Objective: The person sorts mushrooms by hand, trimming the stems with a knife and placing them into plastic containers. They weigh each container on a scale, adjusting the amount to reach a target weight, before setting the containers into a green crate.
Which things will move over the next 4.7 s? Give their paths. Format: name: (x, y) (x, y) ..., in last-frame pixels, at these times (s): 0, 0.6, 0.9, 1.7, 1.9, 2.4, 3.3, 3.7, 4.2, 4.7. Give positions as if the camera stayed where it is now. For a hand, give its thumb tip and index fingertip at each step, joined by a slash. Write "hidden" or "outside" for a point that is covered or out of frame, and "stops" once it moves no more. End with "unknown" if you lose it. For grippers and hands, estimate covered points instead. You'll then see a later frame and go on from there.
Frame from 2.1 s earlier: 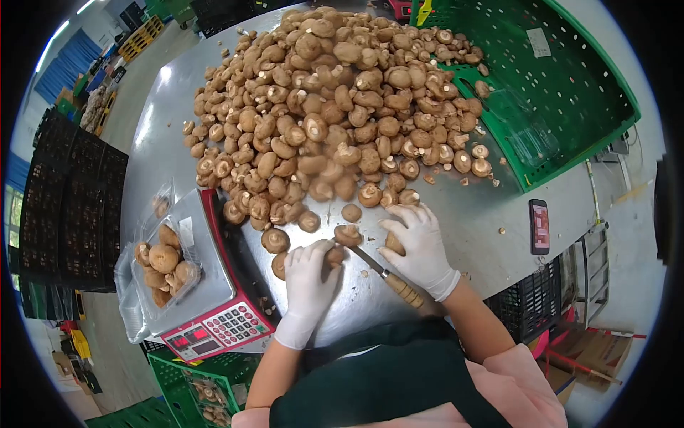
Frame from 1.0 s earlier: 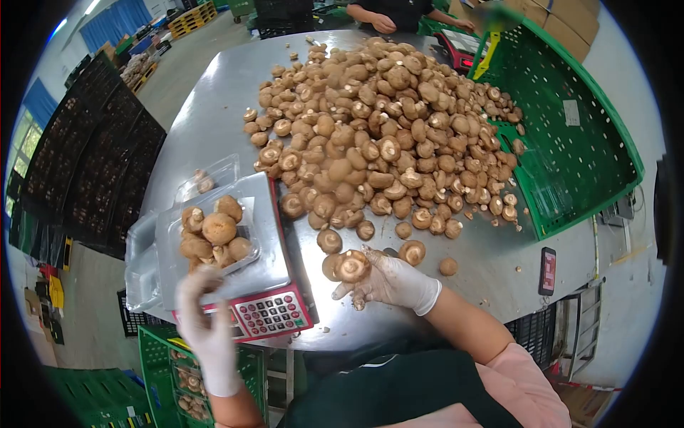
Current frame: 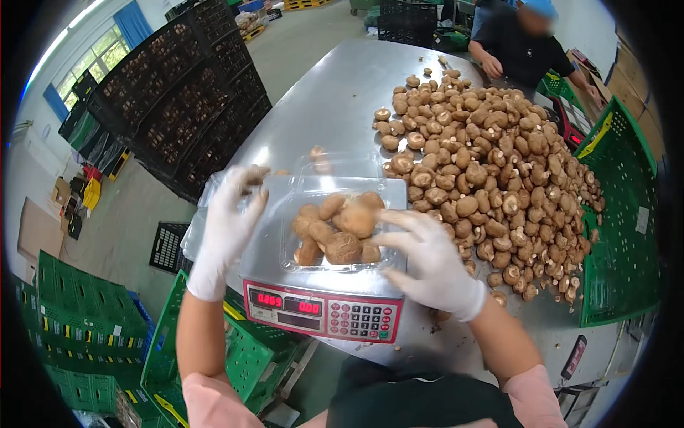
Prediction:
clear plastic clamshell container: (338, 223) (335, 225) (331, 224) (187, 339) (174, 379) hidden hidden hidden hidden hidden
clear plastic clamshell container: hidden hidden hidden hidden hidden (220, 217) (205, 164) (330, 220) (331, 229) (331, 229)
brown mushroom with pale underside: hidden hidden hidden hidden hidden (495, 303) (495, 303) (492, 303) (524, 333) (524, 399)
left hand: (262, 193)/(265, 170) (270, 182)/(279, 147) (277, 264)/(281, 224) (192, 383)/(180, 367) (184, 396)/(179, 391) (217, 276)/(209, 254) (198, 216)/(198, 215) (345, 310)/(361, 288) (505, 345)/(525, 322) (523, 331)/(541, 319)
right hand: (390, 269)/(383, 243) (421, 266)/(422, 241) (390, 242)/(387, 223) (301, 359)/(276, 321) (399, 311)/(386, 281) (520, 342)/(520, 326) (523, 348)/(530, 335) (486, 315)/(494, 295) (533, 332)/(512, 324) (529, 398)/(529, 391)

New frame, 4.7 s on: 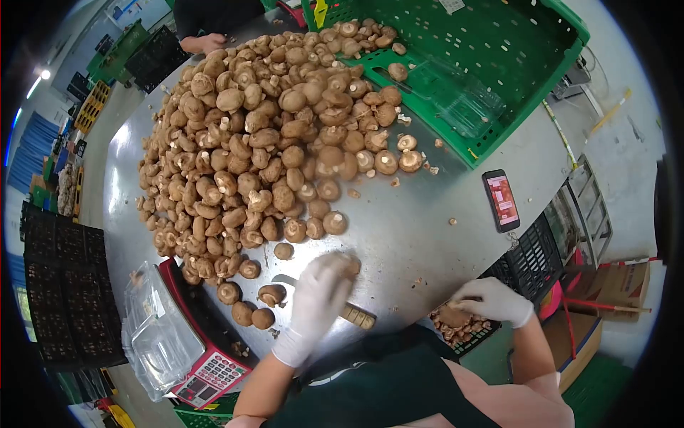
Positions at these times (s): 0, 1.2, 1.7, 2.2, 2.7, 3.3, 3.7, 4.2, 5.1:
curved knife with wooden handle: (342, 309) (342, 309) (342, 309) (342, 309) (345, 309) (355, 300) (314, 329) (328, 321) (321, 319)
large brown mushroom: hidden hidden hidden hidden (310, 199) (261, 325) (289, 328) (248, 327) (242, 262)
left hand: (343, 282)/(345, 259) (300, 254)/(292, 220) (279, 218)/(272, 183) (288, 258)/(283, 225) (309, 209)/(301, 181) (261, 341)/(247, 310) (303, 343)/(285, 312) (257, 341)/(234, 308) (262, 262)/(248, 239)
right hand: (459, 311)/(453, 301) (347, 225)/(338, 187) (343, 163)/(339, 140) (406, 208)/(405, 191) (355, 328)/(357, 310) (368, 323)/(366, 300) (328, 333)/(324, 324) (342, 326)/(345, 320) (394, 223)/(390, 203)

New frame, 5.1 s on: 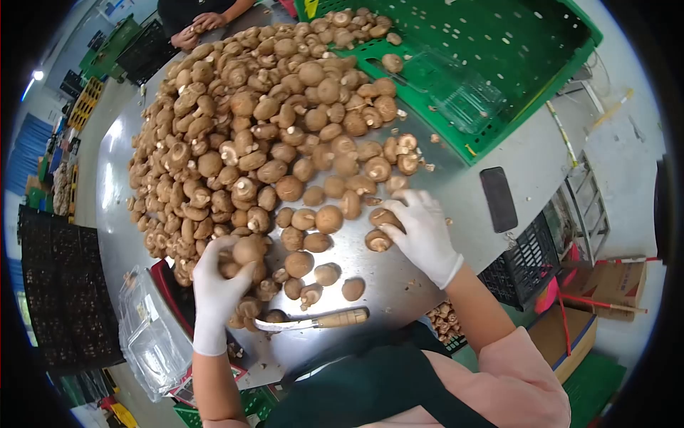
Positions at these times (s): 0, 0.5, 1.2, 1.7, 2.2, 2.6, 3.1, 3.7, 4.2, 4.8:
large brown mushroom: (230, 267) (199, 340) hidden hidden (179, 348) (136, 382) hidden hidden hidden hidden
handful of brown mushrooms: hidden hidden (257, 234) (247, 242) (242, 263) (170, 302) (158, 347) stops
left hand: (251, 267)/(236, 244) (176, 319)/(181, 295) (187, 241)/(182, 219) (208, 283)/(197, 261) (188, 346)/(170, 333) (146, 382)/(135, 373) (134, 363)/(124, 349) (280, 313)/(257, 286) (212, 283)/(195, 257) (208, 274)/(200, 250)
right hand: (387, 225)/(383, 204) (296, 273)/(282, 260) (228, 233)/(223, 223) (226, 236)/(215, 240) (212, 259)/(195, 267) (135, 310)/(142, 317) (158, 293)/(169, 276) (341, 296)/(333, 279) (221, 263)/(205, 254) (253, 248)/(232, 231)

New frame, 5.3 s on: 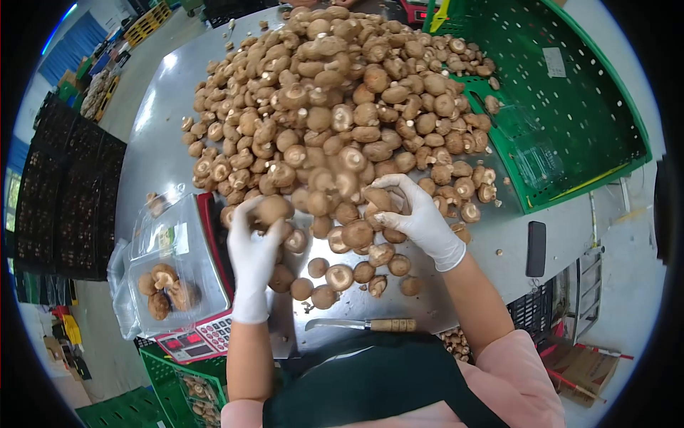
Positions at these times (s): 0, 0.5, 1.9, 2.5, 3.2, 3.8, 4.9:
handful of brown mushrooms: (271, 212) (268, 225) (308, 230) (355, 233) (299, 284) (131, 312) (149, 290)
pair of brown mushrooms: hidden hidden hidden hidden (374, 234) (188, 285) (478, 342)
brown mushroom with stem: (378, 200) (410, 214) (360, 181) hidden hidden hidden hidden
left hand: (278, 224)/(260, 200) (282, 220)/(281, 210) (318, 229)/(317, 214) (348, 252)/(361, 219) (252, 268)/(303, 258) (143, 318)/(123, 297) (152, 306)/(132, 282)
right hand: (376, 218)/(374, 187) (408, 198)/(394, 198) (365, 175)/(356, 167) (502, 322)/(498, 313) (380, 203)/(353, 216) (167, 256)/(163, 270) (485, 344)/(487, 326)

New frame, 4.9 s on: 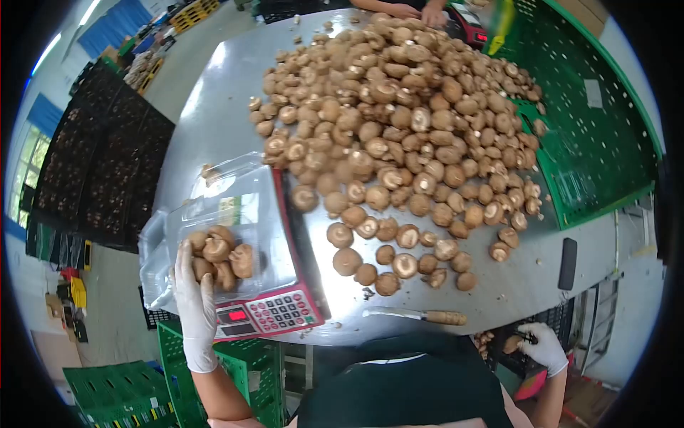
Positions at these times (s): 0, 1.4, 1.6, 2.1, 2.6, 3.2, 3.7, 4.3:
clear plastic clamshell container: (220, 244) (222, 241) (222, 241) (222, 241) (222, 241) (239, 238) (237, 237) (210, 252)
large brown mushroom: (347, 261) (379, 278) (239, 242) (250, 223) stops
round brown mushroom: hidden hidden hidden hidden hidden hidden (323, 187) (309, 262)
left hand: (208, 271)/(186, 243) (380, 298)/(382, 265) (244, 257)/(216, 222) (152, 248)/(139, 223) (150, 244)/(146, 224) (205, 271)/(187, 240) (189, 266)/(170, 241) (301, 295)/(279, 257)
right hand: (521, 346)/(523, 329) (401, 262)/(375, 283) (432, 262)/(403, 286) (423, 258)/(402, 274) (333, 285)/(323, 288) (377, 229)/(380, 224) (330, 182)/(325, 184) (313, 277)/(311, 248)

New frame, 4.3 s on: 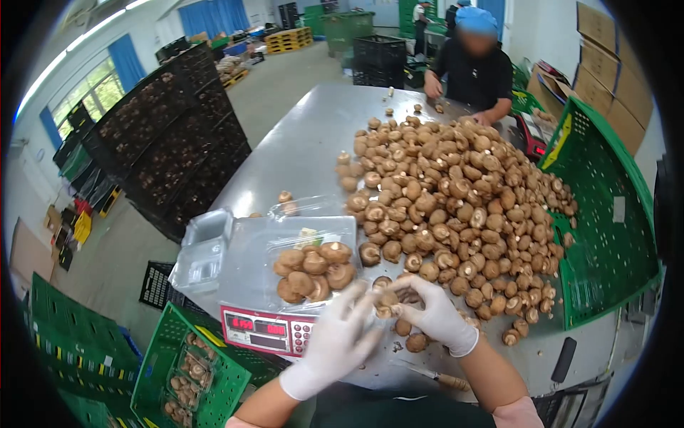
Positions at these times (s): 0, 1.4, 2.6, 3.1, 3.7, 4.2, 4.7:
clear plastic clamshell container: (312, 265) (310, 270) (235, 394) (234, 373) hidden hidden hidden
clear plastic clamshell container: (203, 251) (203, 251) (203, 251) (203, 251) (207, 244) (267, 256) (312, 264)
left hand: (373, 322)/(376, 286) (259, 304)/(273, 278) (218, 403)/(222, 377) (213, 378)/(209, 379) (201, 286)/(198, 285) (258, 306)/(261, 300) (436, 314)/(446, 290)
right hand: (387, 311)/(387, 290) (364, 281)/(363, 263) (283, 374)/(265, 351) (349, 344)/(336, 323) (414, 348)/(408, 336) (435, 321)/(430, 309) (491, 321)/(496, 306)

